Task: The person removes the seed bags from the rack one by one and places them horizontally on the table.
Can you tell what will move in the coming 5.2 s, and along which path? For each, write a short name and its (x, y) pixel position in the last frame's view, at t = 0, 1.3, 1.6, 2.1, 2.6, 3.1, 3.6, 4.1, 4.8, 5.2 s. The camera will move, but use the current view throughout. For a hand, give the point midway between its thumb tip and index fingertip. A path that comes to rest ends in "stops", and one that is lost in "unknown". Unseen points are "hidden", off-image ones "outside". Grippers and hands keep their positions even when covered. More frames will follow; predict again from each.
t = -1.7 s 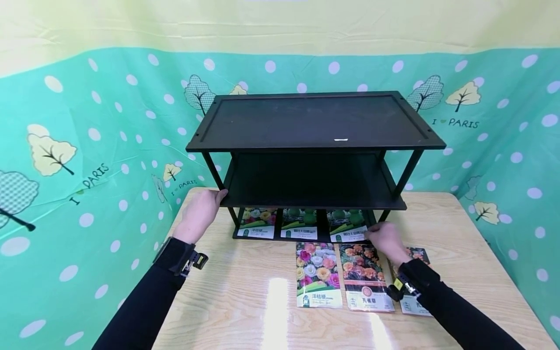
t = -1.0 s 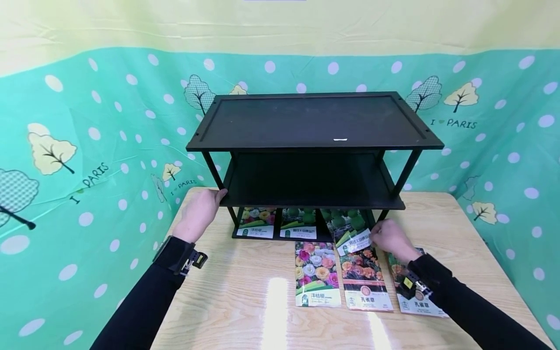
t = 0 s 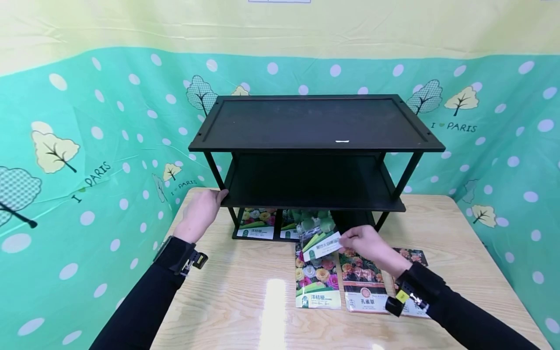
green gourd seed packet: (318, 235) (278, 270) (272, 268) stops
right hand: (343, 243) (296, 298) (290, 299) (296, 293) (295, 286) (313, 254) (316, 236) stops

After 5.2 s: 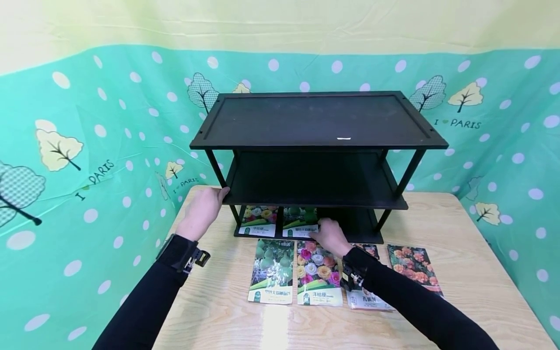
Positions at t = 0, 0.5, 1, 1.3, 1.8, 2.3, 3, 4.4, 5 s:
green gourd seed packet: (301, 221) (302, 220) (307, 218) (301, 217) (262, 248) (235, 264) (229, 262) stops
right hand: (315, 235) (324, 235) (323, 228) (319, 226) (282, 267) (254, 284) (242, 291) (275, 235) (273, 237)

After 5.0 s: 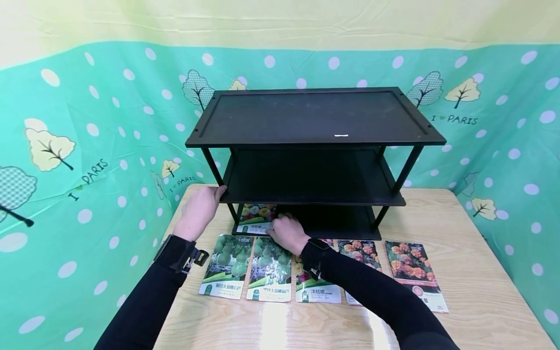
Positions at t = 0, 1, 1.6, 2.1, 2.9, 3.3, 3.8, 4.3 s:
multicolored flower seed packet: (256, 218) (256, 218) (258, 219) (262, 221) (247, 251) (223, 261) (203, 260) (197, 264)
right hand: (271, 235) (271, 226) (281, 227) (279, 234) (264, 272) (233, 279) (210, 282) (202, 285)

